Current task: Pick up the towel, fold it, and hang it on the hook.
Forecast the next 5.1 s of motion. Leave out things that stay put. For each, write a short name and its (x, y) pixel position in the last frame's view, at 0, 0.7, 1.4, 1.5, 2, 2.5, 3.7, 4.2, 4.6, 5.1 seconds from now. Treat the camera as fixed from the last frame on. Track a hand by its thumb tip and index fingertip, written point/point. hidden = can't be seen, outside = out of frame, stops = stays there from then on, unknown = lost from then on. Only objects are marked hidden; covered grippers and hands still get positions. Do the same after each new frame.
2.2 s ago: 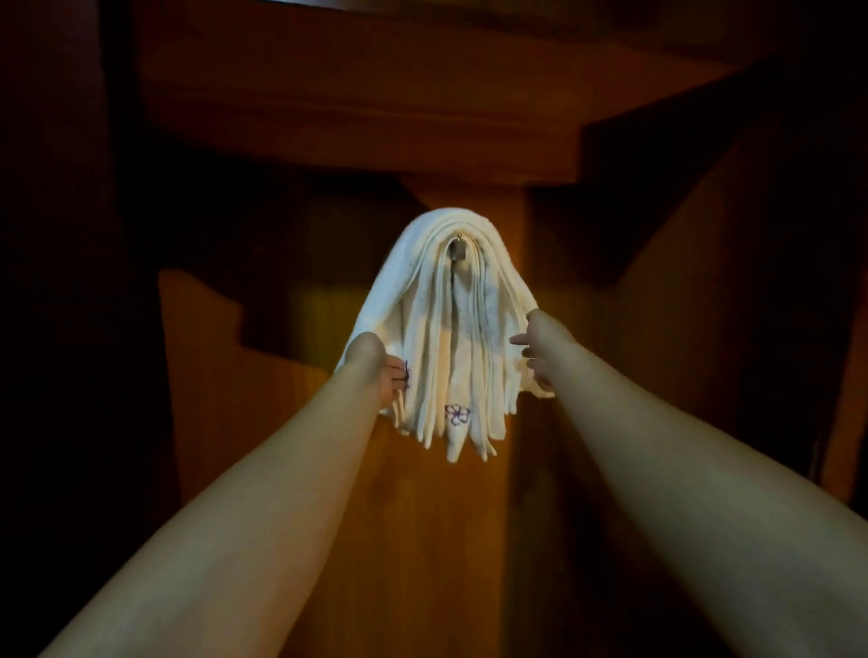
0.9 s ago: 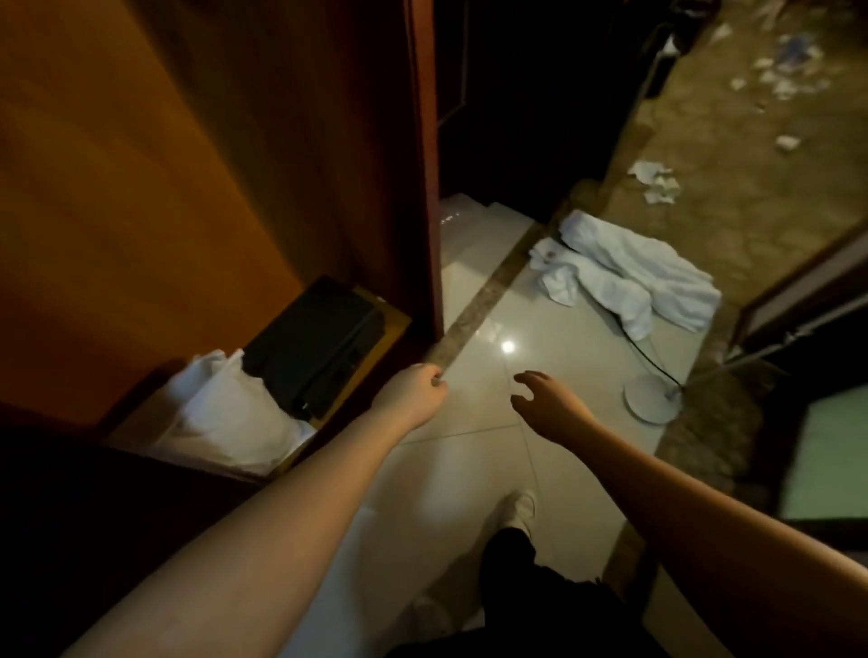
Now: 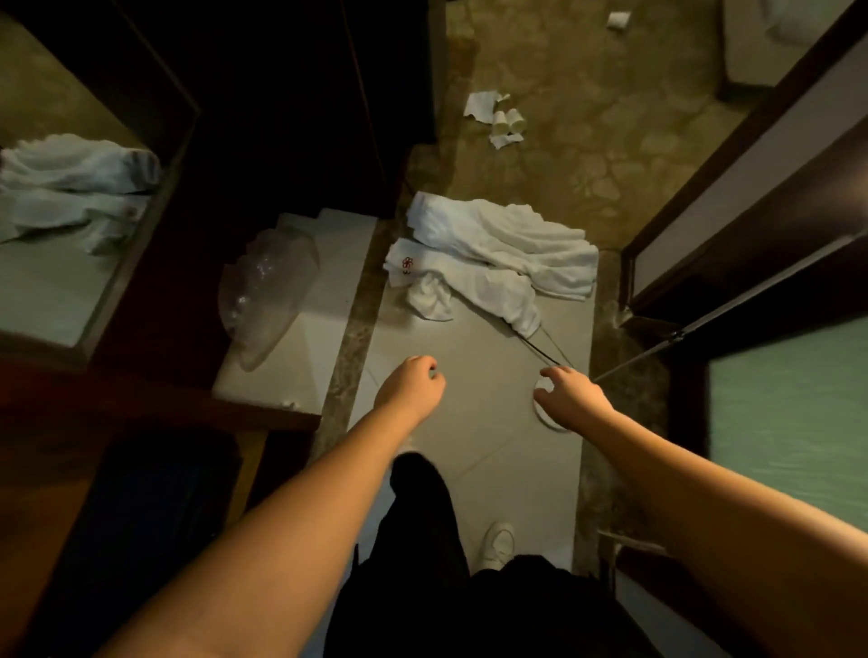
white towel with red flower emblem: (488, 252) (488, 252) (488, 252) (479, 250) (450, 244) (456, 217) (393, 320) outside outside hidden
left hand: (433, 374)/(431, 370) (412, 231)/(410, 238) (429, 226)/(427, 237) (428, 229)/(427, 239) (426, 233)/(427, 228) (419, 203)/(424, 197) (106, 274)/(143, 279) outside unknown
right hand: (535, 390)/(542, 372) (485, 249)/(490, 248) (433, 227)/(438, 222) (433, 230)/(438, 227) (453, 230)/(450, 233) (473, 202)/(472, 198) (553, 168)/(553, 190) (419, 437)/(440, 407) outside unknown

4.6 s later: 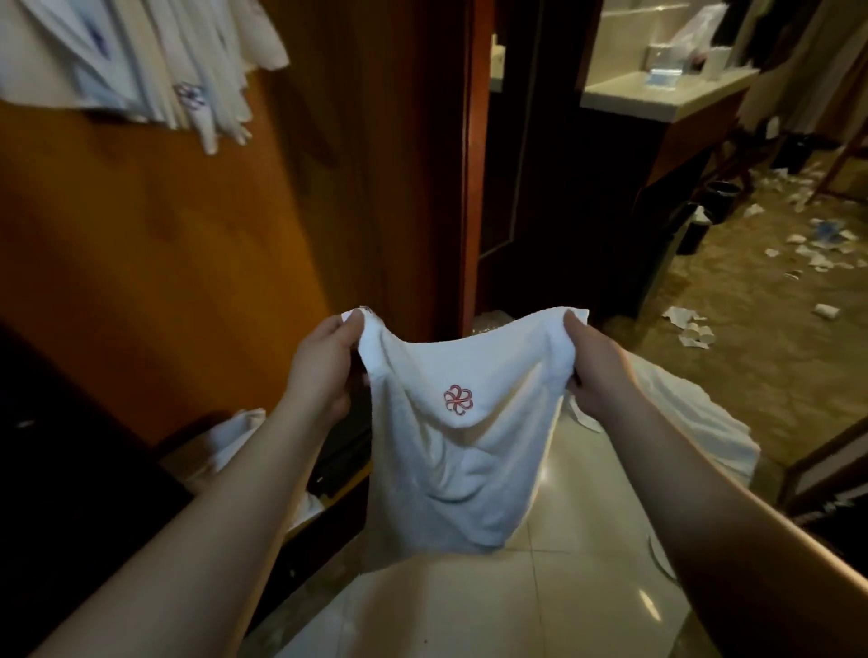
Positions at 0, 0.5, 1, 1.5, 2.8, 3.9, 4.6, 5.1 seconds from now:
white towel with red flower emblem: (458, 441) (388, 474) (378, 527) (403, 498) (426, 383) (405, 462) (395, 478) (388, 501)
left hand: (357, 311)/(369, 315) (318, 333)/(341, 339) (295, 352)/(348, 369) (320, 393)/(314, 367) (276, 280)/(233, 244) (287, 335)/(303, 333) (315, 410)/(335, 397) (323, 415)/(340, 389)
right hand: (565, 315)/(547, 328) (370, 323)/(380, 376) (318, 387)/(304, 328) (397, 337)/(374, 359) (552, 165)/(517, 175) (468, 317)/(446, 319) (385, 393)/(359, 398) (367, 419)/(351, 403)

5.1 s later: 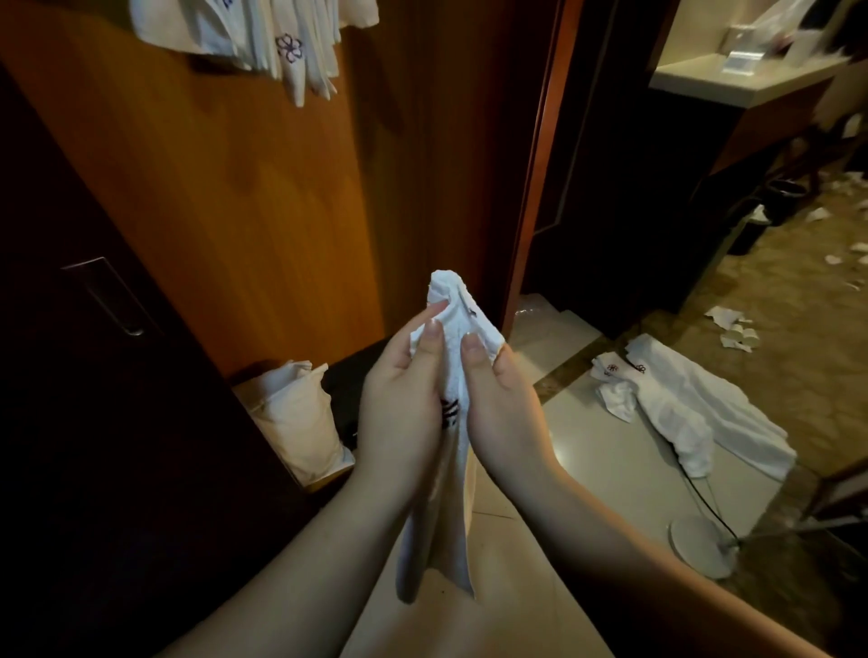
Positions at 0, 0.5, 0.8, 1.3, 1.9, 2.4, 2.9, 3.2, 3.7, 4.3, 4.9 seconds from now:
white towel with red flower emblem: (449, 434) (454, 434) (464, 435) (496, 399) (456, 373) (474, 348) (477, 327) (479, 310) (457, 373) (475, 303) (499, 182)
left hand: (434, 324)/(453, 301) (472, 315)/(498, 321) (437, 297)/(439, 287) (485, 331)/(501, 321) (466, 211)/(484, 234) (483, 139)/(492, 161) (462, 94)/(471, 110) (453, 103)/(461, 114) (417, 231)/(460, 265) (447, 334)/(461, 320) (476, 242)/(468, 209)
right hand: (466, 336)/(445, 326) (439, 370)/(441, 347) (474, 327)/(464, 316) (533, 207)/(508, 200) (475, 348)/(462, 316) (491, 370)/(461, 342) (472, 364)/(471, 346) (478, 354)/(471, 342) (501, 239)/(468, 256) (522, 174)/(503, 182) (492, 14)/(506, 63)

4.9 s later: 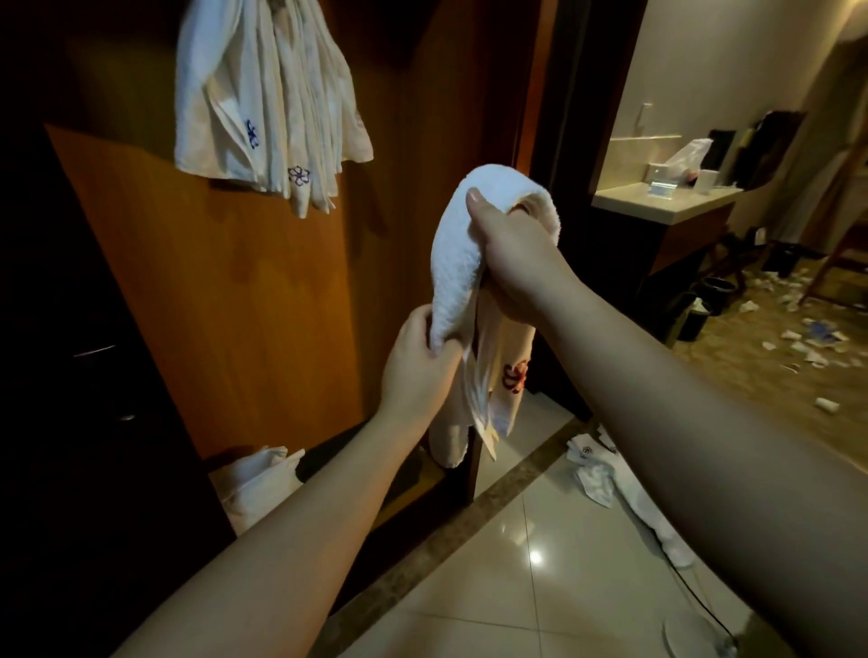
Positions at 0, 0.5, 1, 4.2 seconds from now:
white towel with red flower emblem: (475, 292) (508, 277) (481, 276) outside
left hand: (457, 337)/(450, 310) (371, 396)/(367, 394) (388, 391)/(386, 372) outside
right hand: (466, 185)/(477, 208) (554, 185)/(547, 204) (577, 185)/(558, 204) outside

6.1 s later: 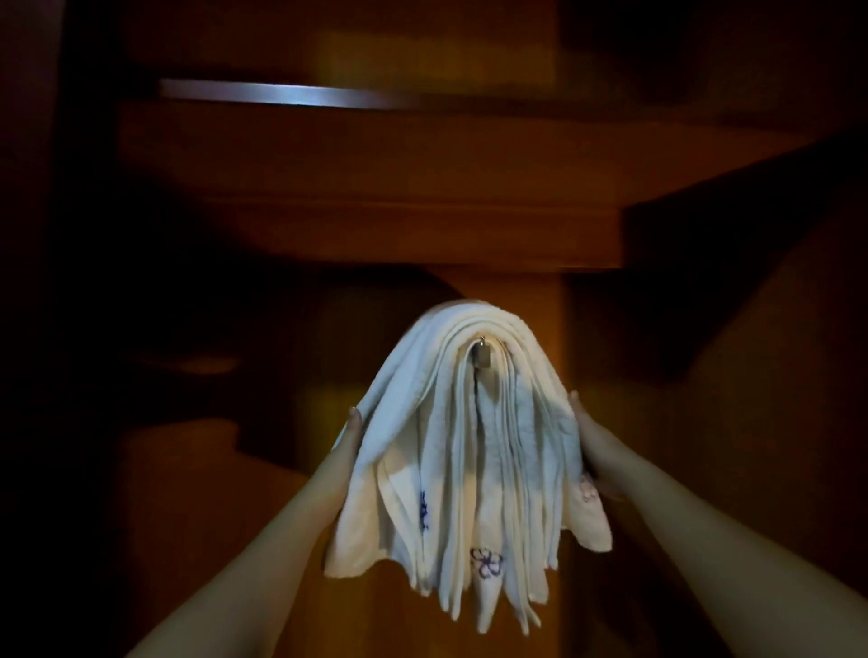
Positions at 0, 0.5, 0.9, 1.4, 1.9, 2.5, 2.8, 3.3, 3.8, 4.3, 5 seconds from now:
white towel with red flower emblem: (468, 319) (312, 541) stops
right hand: (567, 389)/(538, 420) (599, 502)/(566, 524) unknown

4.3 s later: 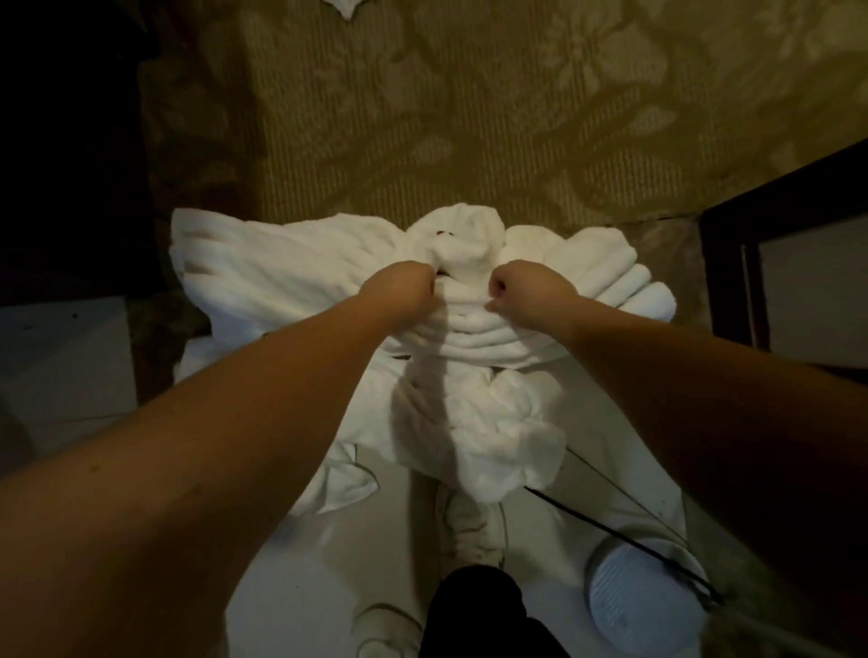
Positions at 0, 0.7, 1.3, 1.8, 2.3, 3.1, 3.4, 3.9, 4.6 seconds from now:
white towel with dark red flower emblem: (458, 278) outside hidden hidden hidden hidden hidden hidden hidden
right hand: (484, 305)/(495, 301) outside unknown

